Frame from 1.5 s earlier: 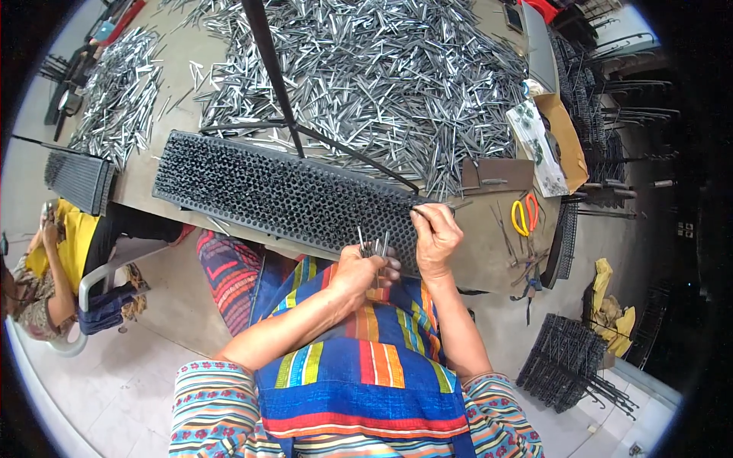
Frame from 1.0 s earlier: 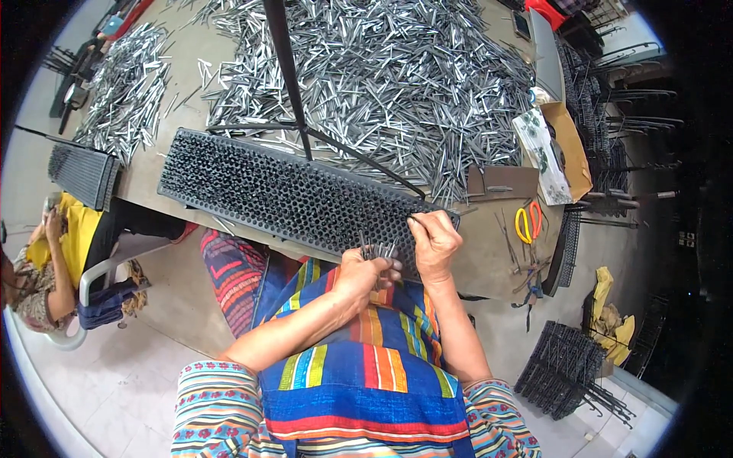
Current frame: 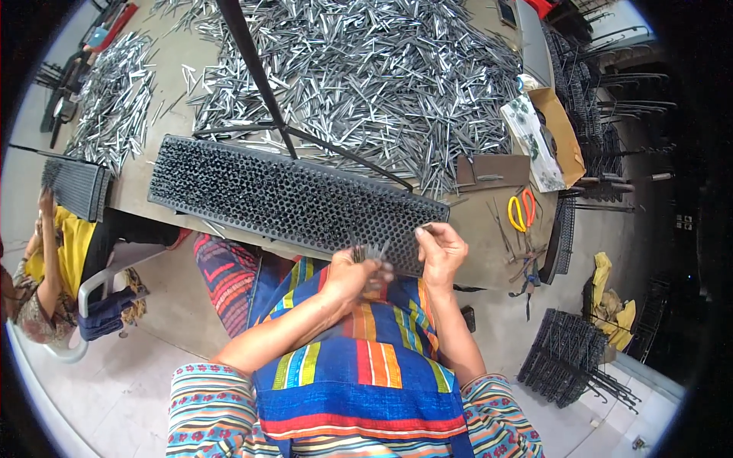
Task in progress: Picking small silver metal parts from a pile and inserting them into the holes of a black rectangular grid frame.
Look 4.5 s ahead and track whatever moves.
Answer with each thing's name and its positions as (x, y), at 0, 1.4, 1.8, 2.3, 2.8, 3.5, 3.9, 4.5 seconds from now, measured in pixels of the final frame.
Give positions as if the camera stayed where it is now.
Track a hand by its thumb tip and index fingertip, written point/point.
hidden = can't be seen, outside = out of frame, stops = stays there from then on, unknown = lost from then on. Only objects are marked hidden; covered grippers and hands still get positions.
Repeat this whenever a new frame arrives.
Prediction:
bunch of thin silver metal parts: (369, 253) (377, 250) (377, 249) (381, 247) (398, 253) (393, 252) (391, 250) (384, 242)
thin silver metal part: hidden hidden hidden hidden (412, 252) (420, 254) (438, 226) (436, 234)
left hand: (379, 267)/(384, 260) (386, 257)/(391, 257) (388, 260)/(391, 255) (397, 256)/(400, 252) (406, 261)/(410, 257) (407, 264)/(412, 260) (400, 261)/(404, 254) (396, 250)/(398, 245)
right hand: (418, 229)/(421, 228) (432, 227)/(434, 224) (424, 223)/(426, 219) (402, 248)/(402, 246) (457, 224)/(460, 222) (430, 248)/(431, 247) (439, 227)/(441, 225) (444, 236)/(446, 234)

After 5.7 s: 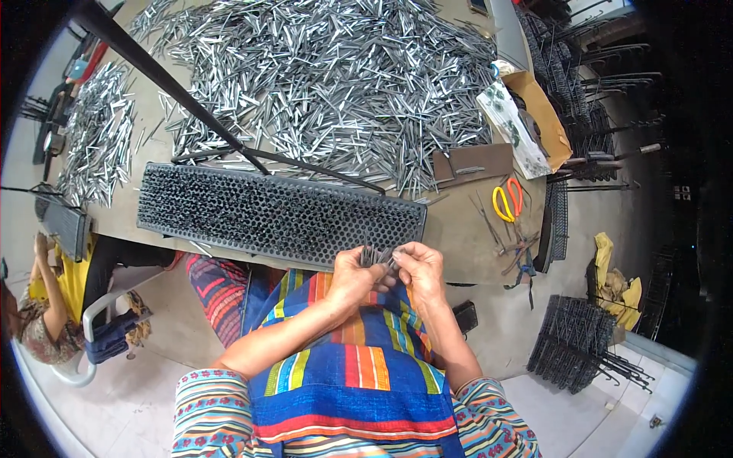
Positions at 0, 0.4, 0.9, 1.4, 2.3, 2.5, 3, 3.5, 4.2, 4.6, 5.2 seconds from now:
bunch of thin silver metal parts: (374, 258) (367, 269) (363, 276) (368, 262) (372, 297) (368, 294) (355, 281) (355, 274) (356, 273) (356, 270) (353, 265)
thin silver metal part: (392, 260) (414, 228) (408, 223) hidden hidden hidden hidden hidden hidden hidden hidden
thin silver metal part: hidden (374, 267) (372, 274) (386, 257) (432, 224) (431, 225) hidden hidden hidden hidden hidden
left hand: (386, 265)/(390, 261) (373, 281)/(378, 273) (371, 288)/(376, 281) (383, 268)/(383, 265) (374, 306)/(384, 301) (371, 308)/(380, 302) (362, 288)/(364, 280) (364, 281)/(366, 272) (359, 287)/(364, 278) (361, 285)/(365, 280) (360, 281)/(364, 274)
right hand: (395, 255)/(395, 254) (425, 228)/(427, 228) (413, 227)/(416, 223) (390, 260)/(388, 254) (433, 226)/(434, 222) (431, 226)/(432, 222) (431, 223)/(432, 218) (432, 222)/(434, 218) (432, 220)/(433, 216) (433, 221)/(434, 217) (420, 229)/(422, 222)

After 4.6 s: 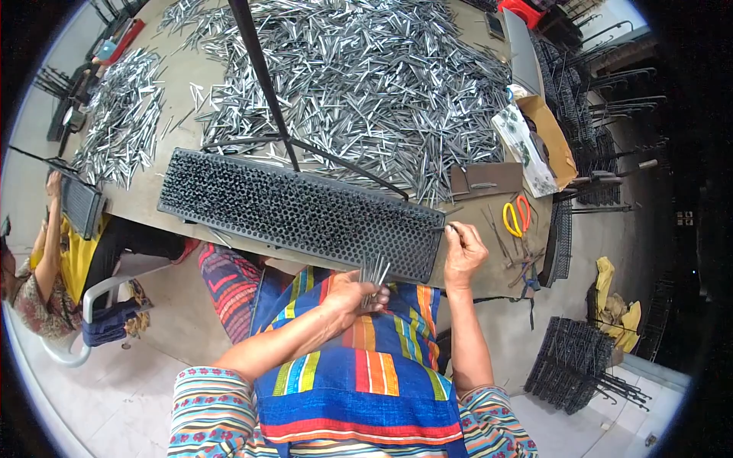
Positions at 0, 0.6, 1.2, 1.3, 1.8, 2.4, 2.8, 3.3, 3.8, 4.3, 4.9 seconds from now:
bunch of thin silver metal parts: (373, 273) (372, 266) (371, 268) (360, 265) (359, 263) (359, 262) (364, 267) (368, 274) (369, 268) (368, 264) (368, 262)
thin silver metal part: hidden hidden hidden hidden hidden hidden (371, 256) (398, 222) (403, 218) (393, 221) (405, 218)
left hand: (378, 287)/(381, 282) (378, 282)/(382, 276) (378, 284)/(382, 280) (369, 279)/(372, 276) (364, 276)/(368, 273) (364, 276)/(368, 273) (369, 280)/(374, 277) (374, 280)/(378, 276) (375, 278)/(378, 269) stops
right hand: (451, 228)/(452, 224) (437, 235)/(439, 229) (389, 263)/(391, 263) (403, 243)/(404, 241) (388, 221)/(390, 218) (386, 223)/(387, 218) (382, 241)/(381, 238) (408, 220)/(411, 217) (403, 221)/(407, 217) (395, 225)/(398, 220) (407, 220)/(409, 219)

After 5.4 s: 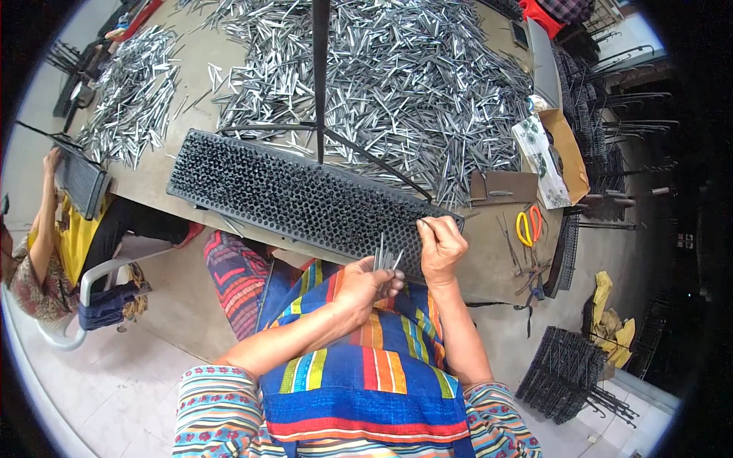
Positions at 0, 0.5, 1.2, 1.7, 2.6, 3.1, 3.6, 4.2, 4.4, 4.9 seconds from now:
thin silver metal part: (397, 260) (403, 256) (440, 226) (426, 228) hidden hidden hidden hidden hidden hidden
left hand: (392, 273)/(395, 263) (395, 270)/(399, 262) (394, 269)/(401, 266) (396, 271)/(402, 266) (395, 270)/(401, 272) (388, 268)/(397, 273) (378, 268)/(385, 272) (378, 260)/(386, 260) (376, 265)/(384, 264) (373, 270)/(379, 266)
right hand: (423, 223)/(426, 221) (410, 244)/(412, 237) (443, 228)/(445, 228) (430, 230)/(433, 227) (407, 252)/(406, 253) (395, 251)/(394, 251) (407, 220)/(409, 215) (397, 220)/(398, 214) stops

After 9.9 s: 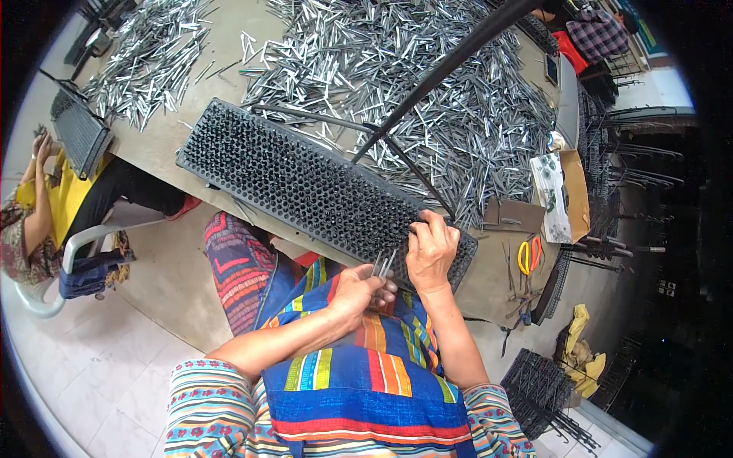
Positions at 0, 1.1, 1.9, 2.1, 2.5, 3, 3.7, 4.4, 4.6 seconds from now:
bunch of thin silver metal parts: (384, 266) (386, 266) (408, 274) (407, 272) (403, 273) (396, 267) stops
thin silver metal part: hidden hidden (417, 271) (416, 270) (417, 267) (445, 244) (433, 243) stops
left hand: (383, 279)/(390, 275) (384, 279)/(392, 274) (409, 284)/(416, 292) (412, 283)/(417, 292) (407, 282)/(412, 288) (399, 278)/(406, 282) stops
right hand: (417, 233)/(416, 227) (425, 238)/(427, 232) (414, 270)/(415, 270) (415, 273)/(416, 273) (412, 272)/(413, 271) (440, 245)/(442, 245) (431, 244)/(435, 240) stops

